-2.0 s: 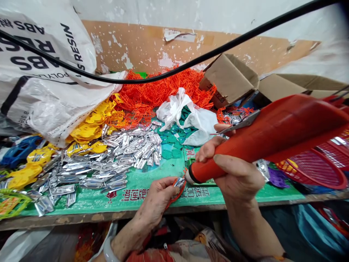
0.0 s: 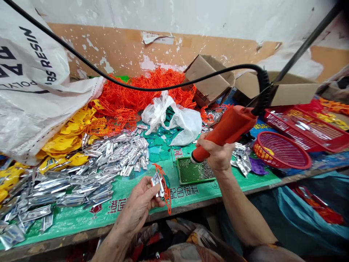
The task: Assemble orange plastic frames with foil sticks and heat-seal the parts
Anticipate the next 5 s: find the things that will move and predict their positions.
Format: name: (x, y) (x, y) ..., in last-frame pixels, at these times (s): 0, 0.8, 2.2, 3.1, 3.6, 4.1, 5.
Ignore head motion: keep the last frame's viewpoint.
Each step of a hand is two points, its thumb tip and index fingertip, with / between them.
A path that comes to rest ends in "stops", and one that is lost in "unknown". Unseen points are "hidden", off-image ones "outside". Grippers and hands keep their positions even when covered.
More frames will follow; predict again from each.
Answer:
red electric screwdriver: (225, 132) (219, 134) hidden hidden (225, 148) (203, 129) (203, 129)
orange toy car frame with silver trim: (162, 187) (165, 188) (166, 189) (164, 191) (162, 193) (111, 222) (69, 250)
left hand: (165, 183)/(159, 184) (169, 181)/(164, 186) (171, 179)/(167, 182) unknown
right hand: (199, 139)/(204, 138) (196, 140)/(200, 140) (179, 166)/(183, 145) (164, 187)/(171, 168) (200, 144)/(213, 133) unknown

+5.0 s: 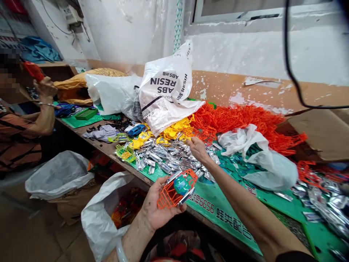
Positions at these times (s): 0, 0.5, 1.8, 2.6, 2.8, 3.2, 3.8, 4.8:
orange toy car frame with silver trim: (177, 189) (206, 192) (217, 189) (217, 190) (219, 192) (223, 219) (218, 229) (231, 237)
yellow toy car hood: hidden (217, 189) (244, 202) (242, 202) (243, 203) (232, 195) (227, 202) (235, 207)
left hand: (171, 178)/(177, 182) (212, 204)/(210, 188) (228, 209)/(246, 196) (230, 216)/(248, 202) (225, 214)/(245, 206) (232, 206)/(233, 213) (228, 202)/(226, 211) (243, 213)/(238, 216)
right hand: (184, 140)/(185, 142) (220, 182)/(214, 176) (243, 218)/(249, 191) (237, 217)/(244, 192) (239, 219)/(246, 193) (238, 203)/(231, 187) (227, 204)/(221, 198) outside

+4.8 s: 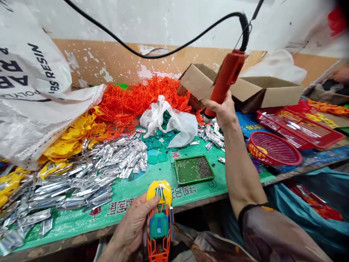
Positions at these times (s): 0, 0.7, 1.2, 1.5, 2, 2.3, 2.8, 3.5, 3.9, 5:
red electric screwdriver: (224, 82) (210, 120) (209, 123) (205, 123) (204, 125) (206, 125) (210, 125) (209, 125) (208, 125) (186, 145)
orange toy car frame with silver trim: (159, 231) (164, 223) (165, 220) (164, 222) (165, 224) (164, 223) (166, 224) stops
yellow toy car hood: (159, 193) (162, 190) stops
left hand: (164, 196)/(166, 197) (166, 194)/(168, 195) (169, 193)/(172, 196) (168, 194)/(169, 198) (167, 195)/(169, 200) (167, 194)/(167, 196) (169, 195)/(168, 197) (170, 194)/(170, 193) (170, 192)/(172, 191) (171, 192)/(170, 195)
right hand: (206, 101)/(217, 87) (188, 141)/(193, 133) (188, 141)/(191, 127) (186, 142)/(190, 139) (186, 143)/(188, 134) (186, 142)/(190, 136) (189, 142)/(192, 134) (188, 142)/(192, 139) (187, 143)/(191, 138) (175, 172)/(184, 141)

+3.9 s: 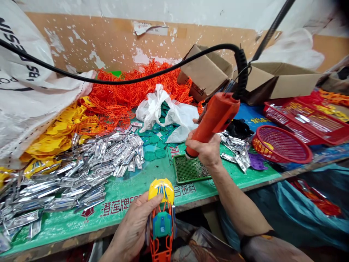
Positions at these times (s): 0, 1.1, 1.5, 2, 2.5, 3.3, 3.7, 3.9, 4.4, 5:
red electric screwdriver: (213, 122) (237, 144) (235, 146) (233, 149) (257, 128) (219, 123) (217, 125) (217, 124) (236, 117) (247, 142)
left hand: (165, 195)/(168, 192) (166, 197)/(166, 198) (166, 195)/(166, 198) (165, 198)/(167, 202) (164, 195)/(166, 196) (167, 197)/(170, 197) (166, 198)/(170, 199) (167, 200)/(170, 197) (165, 194)/(169, 196) (165, 192)/(168, 194)
right hand: (186, 140)/(190, 135) (169, 182)/(180, 143) (165, 183)/(171, 165) (165, 184)/(172, 155) (183, 166)/(191, 145) (190, 139)/(195, 138) (189, 140)/(194, 138) (189, 140)/(194, 137) (198, 138)/(202, 136) (181, 180)/(192, 150)

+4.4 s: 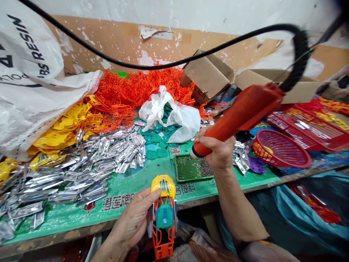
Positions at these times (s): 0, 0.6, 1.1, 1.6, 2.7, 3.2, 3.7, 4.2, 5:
red electric screwdriver: (237, 119) (247, 140) (241, 144) (241, 146) (230, 120) (216, 123) (215, 123) (216, 123) (237, 135)
orange toy car frame with silver trim: (164, 223) (166, 220) (165, 220) (164, 222) (162, 229) (164, 225) (164, 222) (167, 214) (166, 222)
left hand: (166, 190)/(170, 194) (166, 188)/(169, 191) (165, 187)/(168, 189) (165, 188)/(167, 192) (167, 196)/(171, 203) (167, 196)/(171, 196) (165, 194)/(167, 191) (163, 185)/(166, 184) (163, 189)/(170, 184)
right hand: (200, 138)/(204, 135) (184, 174)/(195, 146) (179, 177)/(184, 168) (178, 180)/(182, 167) (198, 135)/(202, 134) (192, 136)/(194, 135) (189, 137)/(193, 136) (189, 138)/(193, 135) (174, 176)/(186, 140)

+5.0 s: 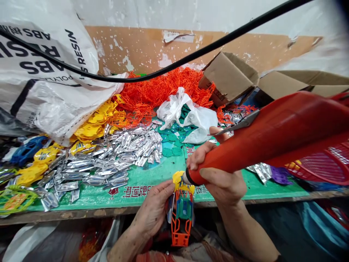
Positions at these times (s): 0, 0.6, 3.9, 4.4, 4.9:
red electric screwdriver: (270, 136) (261, 141) (174, 155) (229, 124) (244, 105)
orange toy car frame with silver trim: (182, 215) (182, 216) (78, 246) hidden hidden
left hand: (181, 184)/(186, 181) (180, 185)/(185, 182) (56, 253)/(62, 243) (111, 138)/(118, 135) (113, 129)/(116, 130)
right hand: (199, 170)/(213, 138) (196, 172)/(208, 136) (119, 179)/(135, 142) (193, 134)/(204, 131) unknown

